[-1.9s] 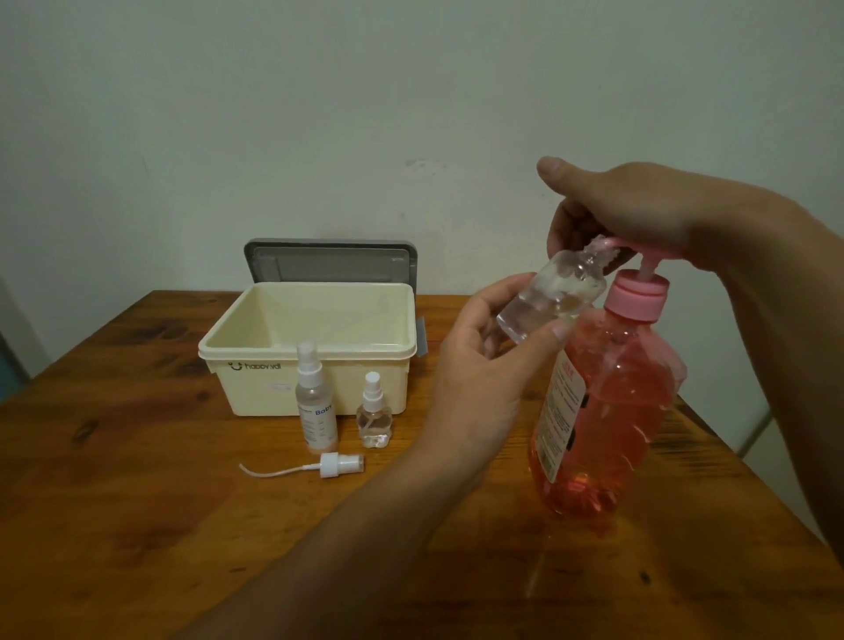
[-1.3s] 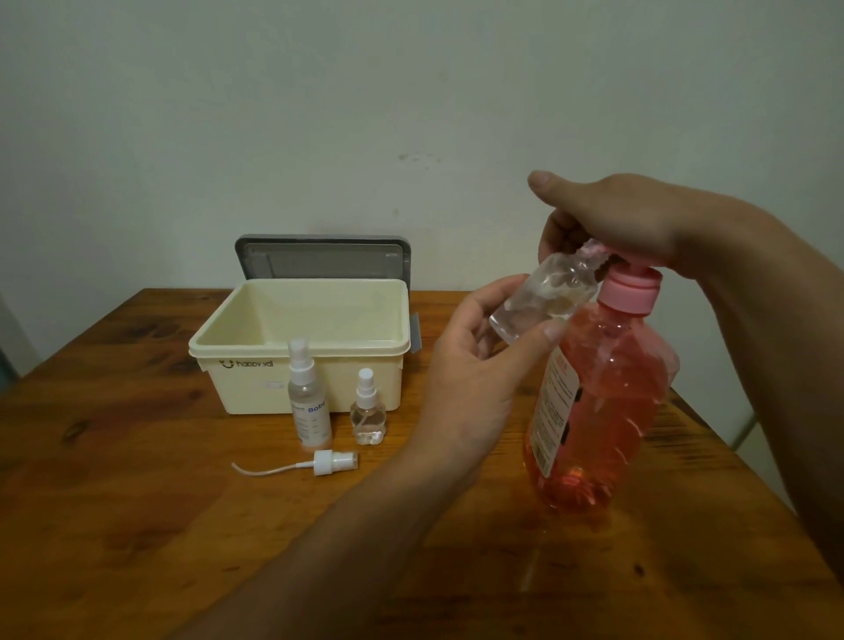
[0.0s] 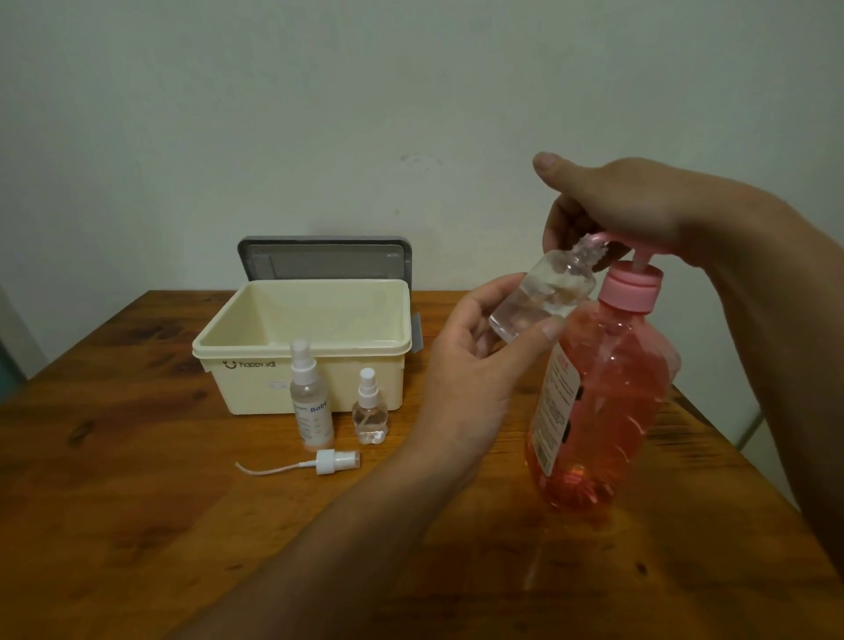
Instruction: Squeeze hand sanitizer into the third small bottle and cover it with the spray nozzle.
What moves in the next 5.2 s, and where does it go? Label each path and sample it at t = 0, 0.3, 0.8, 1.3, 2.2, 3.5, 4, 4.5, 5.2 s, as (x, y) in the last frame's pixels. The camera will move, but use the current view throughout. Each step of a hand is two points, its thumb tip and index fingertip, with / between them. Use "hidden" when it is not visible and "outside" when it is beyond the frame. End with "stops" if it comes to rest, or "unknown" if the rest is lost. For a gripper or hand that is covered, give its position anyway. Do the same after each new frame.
right hand: (535, 158)/(549, 257) (540, 152)/(553, 255) (539, 149)/(553, 253) (538, 148)/(552, 252) (541, 146)/(554, 251) (540, 149)/(553, 255) (544, 146)/(554, 253) (544, 143)/(554, 251) (531, 165)/(546, 261)

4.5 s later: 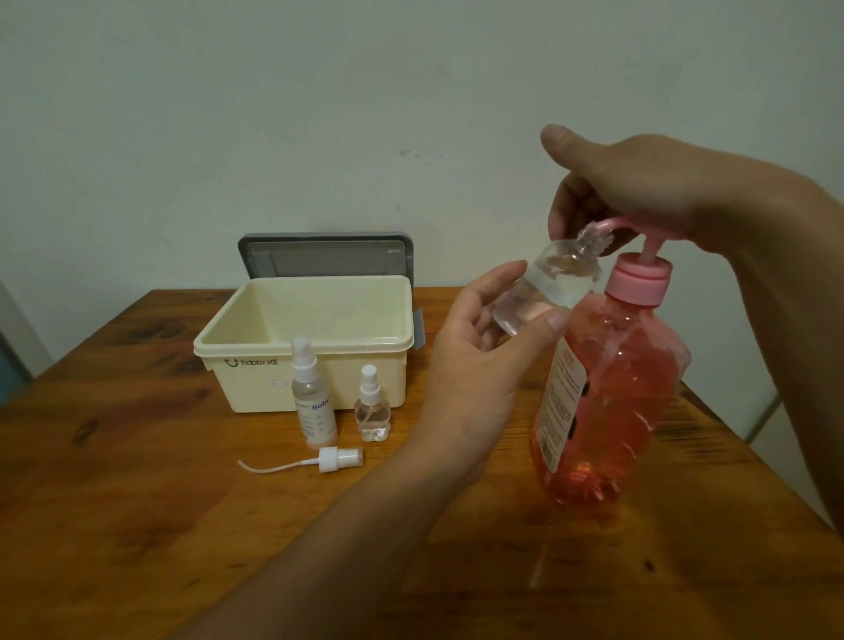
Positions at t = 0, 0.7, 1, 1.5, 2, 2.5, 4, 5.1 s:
clear round plastic bottle: (549, 285) (549, 289) (550, 284) (550, 286) (549, 288) (552, 290) (515, 304) (390, 357)
left hand: (565, 321)/(530, 264) (562, 325)/(528, 269) (564, 322)/(529, 265) (564, 323)/(529, 266) (565, 325)/(529, 269) (567, 326)/(530, 268) (538, 332)/(503, 281) (415, 390)/(390, 330)
right hand: (545, 132)/(557, 243) (532, 155)/(549, 254) (539, 137)/(554, 244) (540, 140)/(555, 246) (538, 145)/(554, 247) (536, 151)/(552, 251) (540, 94)/(556, 201) (384, 365)/(401, 308)

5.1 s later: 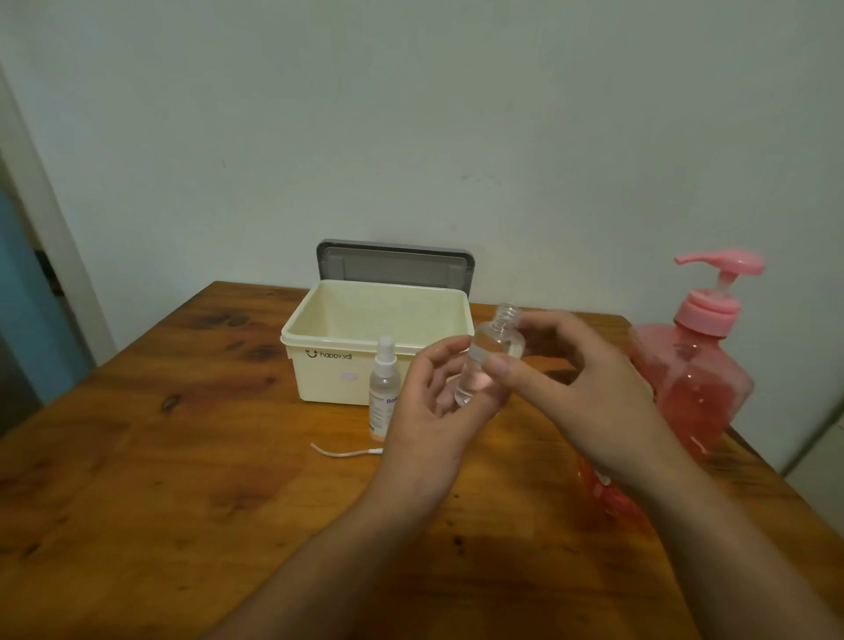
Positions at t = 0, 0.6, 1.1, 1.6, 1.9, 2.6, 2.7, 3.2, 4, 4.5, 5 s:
clear round plastic bottle: (489, 359) (477, 373) (485, 380) (481, 406) (481, 410) (475, 420) (472, 421) (461, 431) (459, 436) (463, 434) (458, 440)
white spray nozzle with dip tube: (378, 451) (378, 451) (378, 451) (378, 451) (325, 465) (414, 361) (420, 347) (456, 272) (474, 286) (484, 364) (467, 393)
left hand: (511, 390)/(478, 336) (487, 410)/(461, 355) (450, 415)/(443, 371) (448, 456)/(454, 414) (445, 461)/(461, 439) (442, 342)/(456, 322) (436, 310)/(447, 293) (452, 237)/(464, 220) (472, 257)/(485, 236) (488, 335)/(498, 319) (468, 372)/(478, 355)
right hand: (498, 364)/(503, 318) (463, 384)/(459, 351) (470, 386)/(470, 351) (468, 417)/(472, 380) (464, 418)/(469, 386) (458, 427)/(462, 392) (454, 432)/(460, 398) (439, 440)/(447, 404) (438, 446)/(444, 404) (446, 443)/(448, 410) (441, 443)/(443, 413)

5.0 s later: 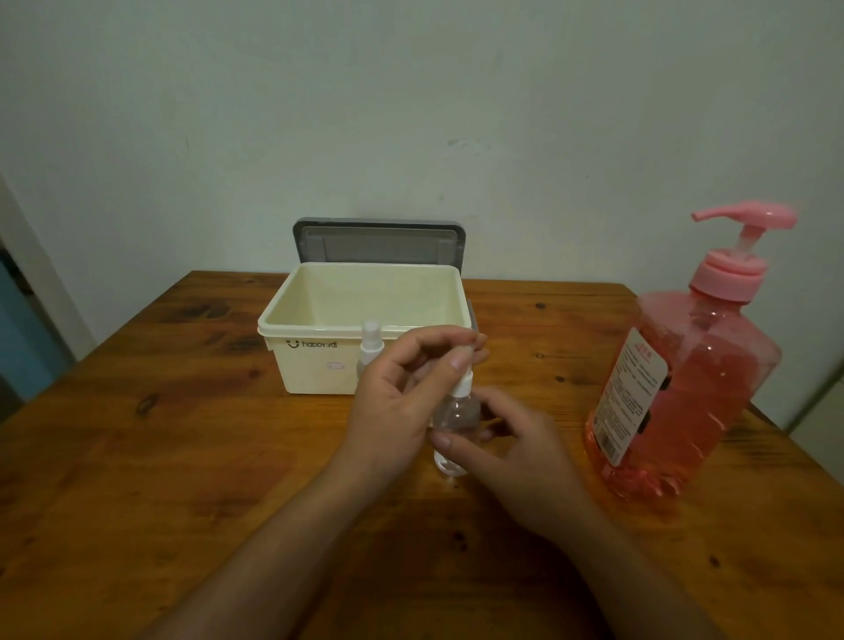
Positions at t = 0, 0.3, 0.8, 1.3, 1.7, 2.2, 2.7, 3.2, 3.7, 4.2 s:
clear round plastic bottle: (455, 430) (451, 435) (448, 434) (448, 437) (445, 440) (443, 444) stops
white spray nozzle with dip tube: (463, 377) (447, 363) (440, 370) (442, 371) (438, 373) stops
left hand: (462, 357)/(472, 337) (457, 375)/(457, 326) (441, 377)/(454, 348) (450, 394)/(458, 351) (453, 393)/(462, 361) (459, 404)/(462, 368) (457, 401)/(467, 367) (461, 405)/(466, 369) (457, 405)/(465, 360) (456, 397)/(461, 357)
right hand: (437, 435)/(438, 401) (437, 442)/(434, 408) (433, 440)/(432, 406) (431, 441)/(429, 406) (428, 444)/(424, 410) (425, 449)/(422, 413) stops

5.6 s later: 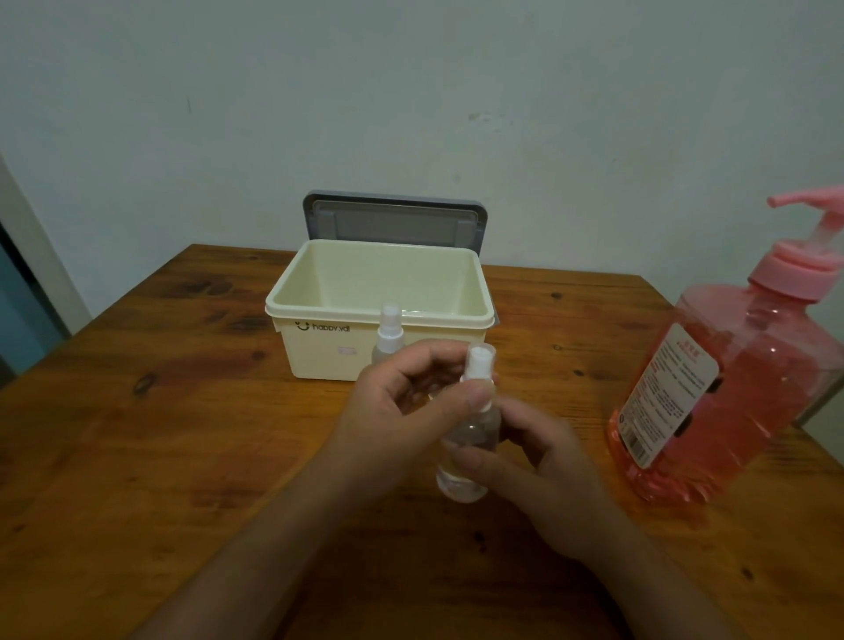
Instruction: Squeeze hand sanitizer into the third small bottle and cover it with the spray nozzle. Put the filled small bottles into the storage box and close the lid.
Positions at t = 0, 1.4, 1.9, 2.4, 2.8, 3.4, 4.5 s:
clear round plastic bottle: (470, 451) (425, 253) (409, 303) hidden hidden hidden hidden
white spray nozzle with dip tube: (479, 371) (405, 199) (375, 297) hidden hidden hidden hidden
short clear spray bottle: hidden (439, 382) (439, 382) (439, 382) (439, 382) (439, 382) (449, 353)
left hand: (487, 387)/(489, 350) (406, 330)/(390, 285) (411, 336)/(396, 296) (410, 340)/(397, 301) (420, 352)/(400, 308) (424, 369)/(411, 332) (419, 380)/(410, 344)
right hand: (457, 446)/(444, 413) (397, 250)/(413, 240) (411, 309)/(415, 308) (413, 320)/(420, 325) (413, 325)/(416, 330) (495, 265)/(479, 253) (447, 362)/(442, 344)

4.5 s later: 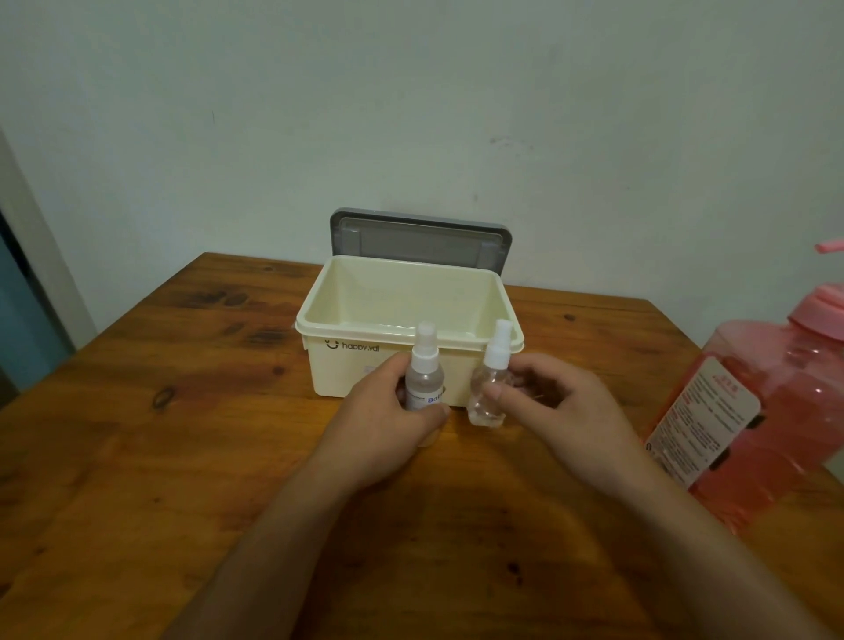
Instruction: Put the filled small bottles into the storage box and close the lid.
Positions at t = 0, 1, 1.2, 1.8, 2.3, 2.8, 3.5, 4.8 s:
short clear spray bottle: (491, 380) (417, 330) (409, 333) hidden hidden hidden hidden hidden
tall spray bottle with white label: (425, 387) (435, 376) (435, 375) (433, 366) (424, 349) (439, 320) (418, 304) (408, 331)
left hand: (452, 405)/(442, 367) (465, 395)/(447, 356) (465, 394)/(447, 355) (469, 378)/(449, 348) (461, 359)/(438, 326) (469, 333)/(442, 299) (482, 383)/(493, 360) (492, 395)/(501, 370)
right hand: (489, 390)/(481, 370) (427, 329)/(430, 334) (418, 334)/(424, 337) (426, 295)/(422, 282) (481, 365)/(463, 328) (458, 350)/(449, 311) (430, 318)/(433, 300) (432, 338)/(428, 330)

